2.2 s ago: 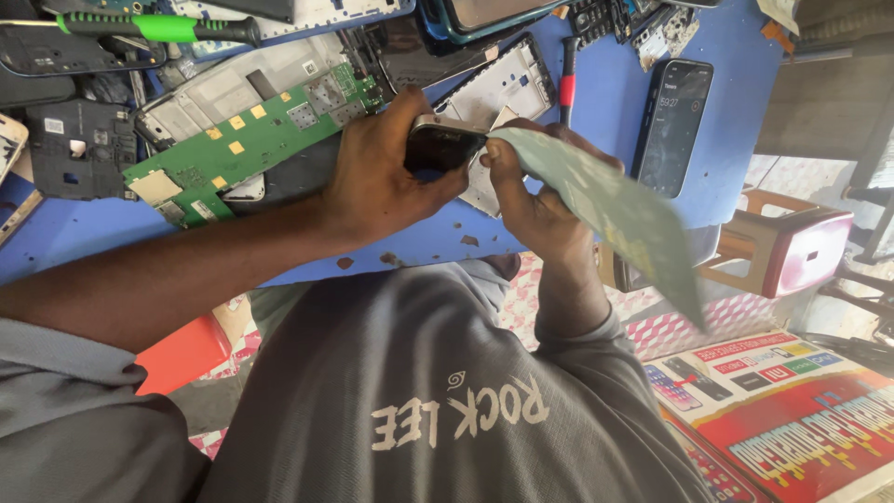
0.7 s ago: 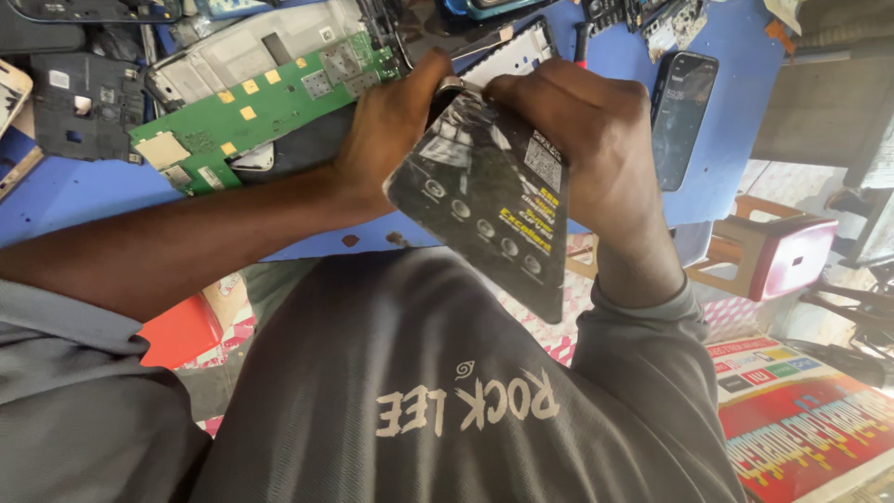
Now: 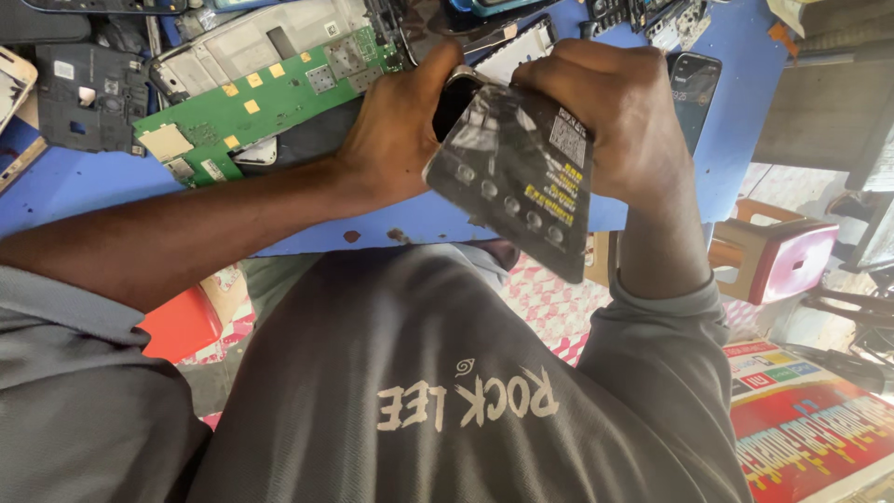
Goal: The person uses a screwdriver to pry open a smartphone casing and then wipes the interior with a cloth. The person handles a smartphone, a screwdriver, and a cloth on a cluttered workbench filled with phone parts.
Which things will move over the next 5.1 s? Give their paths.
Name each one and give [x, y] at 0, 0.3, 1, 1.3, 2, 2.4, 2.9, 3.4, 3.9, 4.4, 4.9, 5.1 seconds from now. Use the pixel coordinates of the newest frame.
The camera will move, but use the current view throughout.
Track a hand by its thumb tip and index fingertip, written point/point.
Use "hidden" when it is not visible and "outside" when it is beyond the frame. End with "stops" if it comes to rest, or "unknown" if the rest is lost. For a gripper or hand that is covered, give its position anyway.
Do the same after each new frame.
black smartphone: [457, 105] [462, 111] [479, 114] [482, 111] [485, 150] [500, 179] [514, 176] [505, 171] [497, 139] [494, 122] stops
pale green printed plastic screen-protector sheet: [517, 175] [551, 168] [583, 208] [592, 205] [574, 248] [583, 307] [580, 312] [552, 311] [605, 243] [650, 216] [652, 205] [648, 205]
left hand: [494, 124]/[454, 79] [483, 139]/[454, 83] [490, 145]/[466, 92] [487, 141]/[468, 90] [489, 175]/[467, 133] [488, 193]/[485, 161] [494, 191]/[491, 159] [489, 186]/[490, 152] [496, 162]/[482, 115] [508, 153]/[483, 96] stops
right hand: [524, 127]/[529, 84] [524, 127]/[534, 92] [549, 129]/[548, 97] [541, 115]/[540, 96] [536, 150]/[539, 136] [542, 204]/[553, 165] [547, 205]/[560, 169] [540, 196]/[552, 165] [549, 142]/[553, 138] [539, 144]/[528, 137] [540, 142]/[523, 141] [540, 142]/[522, 143]

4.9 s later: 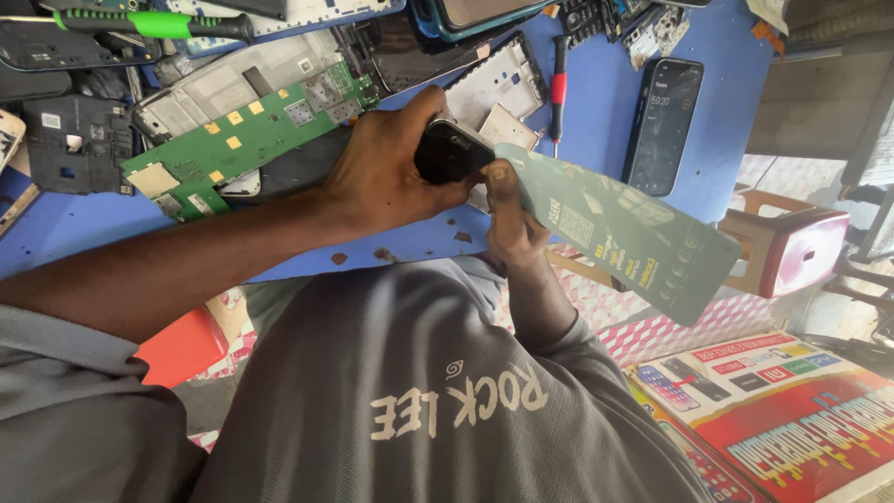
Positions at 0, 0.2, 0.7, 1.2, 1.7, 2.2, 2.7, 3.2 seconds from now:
black smartphone: [451, 151] [453, 151] [452, 142] [447, 144] [453, 149] [456, 155] [449, 171] [447, 156]
pale green printed plastic screen-protector sheet: [622, 231] [618, 230] [597, 238] [608, 236] [550, 258] [588, 251] [573, 323] [586, 307]
left hand: [471, 183]/[440, 129] [468, 185]/[443, 128] [473, 176]/[445, 111] [472, 182]/[442, 120] [475, 176]/[441, 121] [474, 186]/[443, 136] [469, 213]/[444, 149] [469, 199]/[446, 129]
right hand: [505, 170]/[489, 168] [504, 170]/[488, 170] [487, 174]/[472, 173] [504, 177]/[479, 177] [500, 157]/[496, 165] [504, 158]/[496, 163] [492, 193]/[492, 199] [501, 181]/[499, 185]

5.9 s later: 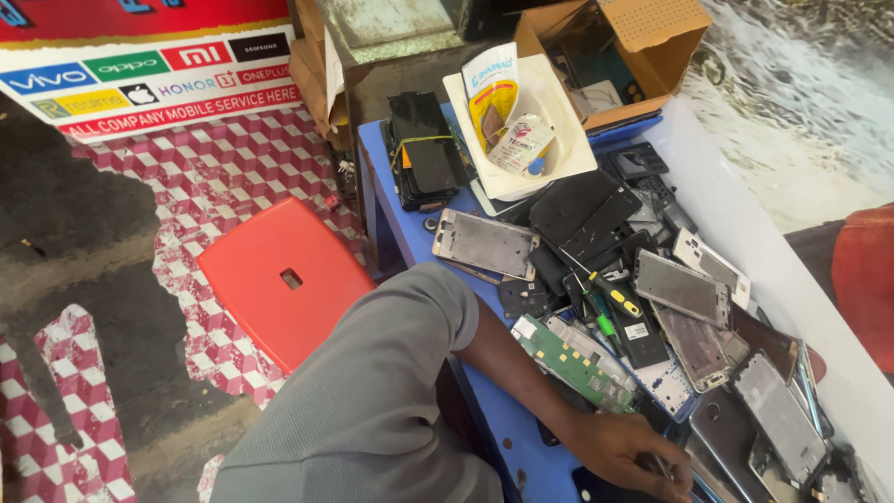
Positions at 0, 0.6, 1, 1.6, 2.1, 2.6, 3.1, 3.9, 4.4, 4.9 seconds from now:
black smartphone: [654, 468] outside outside outside outside outside outside outside outside outside
left hand: outside/[694, 502] outside outside outside outside outside outside outside/[661, 500] outside/[661, 497] outside/[651, 496]
right hand: [671, 478]/[671, 468] outside outside outside outside outside outside outside outside outside

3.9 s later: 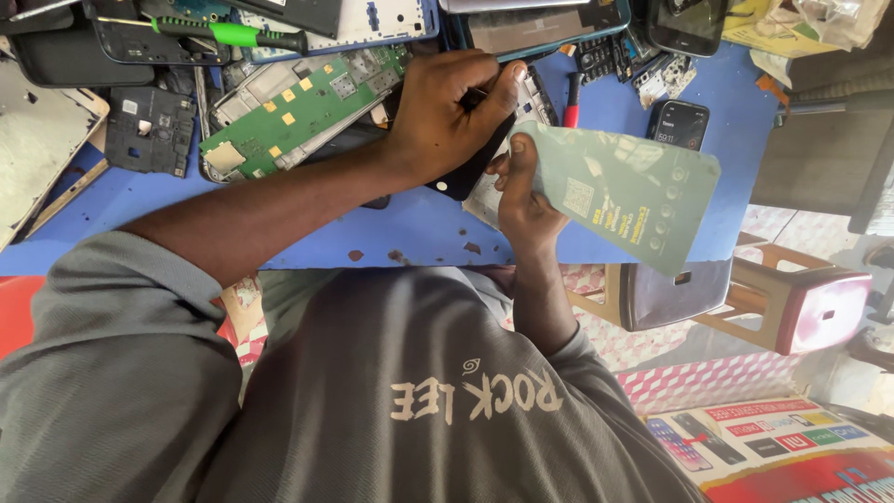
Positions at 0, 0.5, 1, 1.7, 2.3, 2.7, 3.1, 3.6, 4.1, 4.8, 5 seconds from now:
pale green printed plastic screen-protector sheet: [622, 191] [616, 187] [613, 189] [610, 186] [621, 162] [620, 152] [699, 176] [628, 203] [599, 205] [607, 208] [609, 202]
left hand: [521, 75]/[484, 99] [516, 70]/[483, 93] [512, 72]/[478, 101] [513, 71]/[474, 101] [500, 75]/[467, 106] [496, 78]/[466, 109] [496, 78]/[482, 98] [492, 79]/[462, 115] [501, 84]/[470, 113] [504, 79]/[473, 106] [508, 86]/[476, 112]
right hand: [519, 141]/[512, 140] [513, 143]/[515, 142] [511, 151]/[513, 144] [512, 152]/[513, 143] [515, 142]/[531, 133] [518, 141]/[526, 136] [575, 144]/[592, 133] [508, 181]/[507, 177] [494, 165]/[498, 160] [504, 159]/[509, 154] [506, 152]/[505, 153]

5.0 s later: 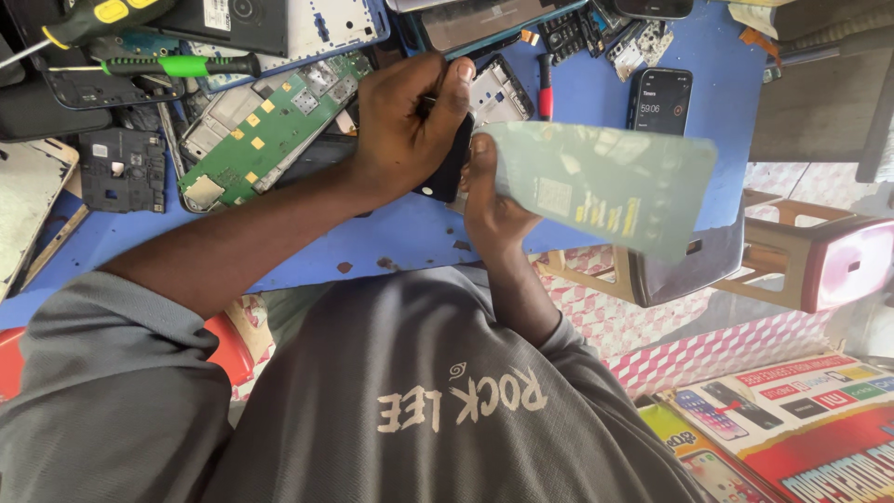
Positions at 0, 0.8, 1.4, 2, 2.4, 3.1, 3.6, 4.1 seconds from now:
black smartphone: [447, 154] [447, 163] [439, 159] [440, 166] [431, 187] [421, 205] [439, 205] [439, 136]
pale green printed plastic screen-protector sheet: [598, 182] [611, 191] [603, 193] [606, 200] [620, 113] [557, 113] [576, 150] [599, 144]
left hand: [467, 71]/[439, 103] [473, 88]/[438, 121] [465, 80]/[431, 109] [470, 96]/[438, 120] [479, 136]/[481, 133] [502, 158]/[492, 137] [498, 132]/[509, 130] [462, 138]/[484, 79]
right hand: [481, 142]/[480, 143] [487, 145]/[490, 138] [482, 148]/[482, 145] [484, 145]/[483, 140] [549, 147]/[516, 129] [606, 204]/[618, 191] [499, 214]/[537, 129] [502, 144]/[514, 120]

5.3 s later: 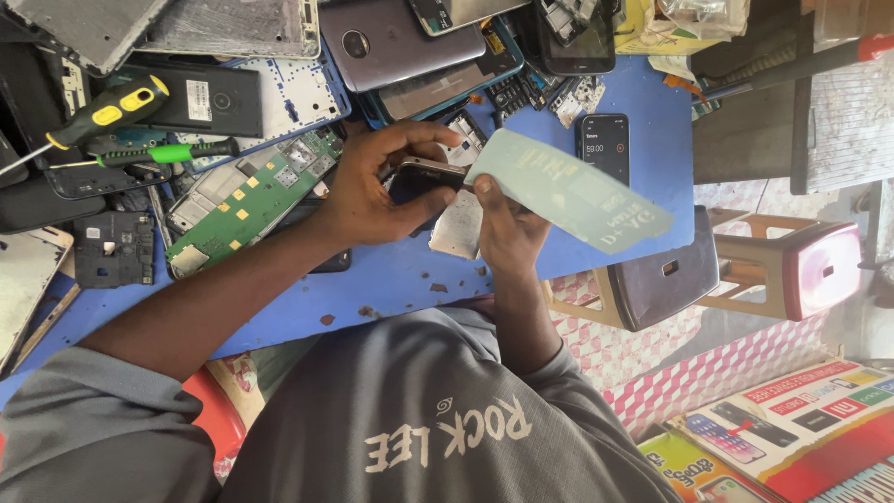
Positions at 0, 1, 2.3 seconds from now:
pale green printed plastic screen-protector sheet: [570, 191] [530, 95] [538, 203]
right hand: [485, 183]/[506, 158] [467, 179]/[465, 170] [465, 182]/[475, 175]

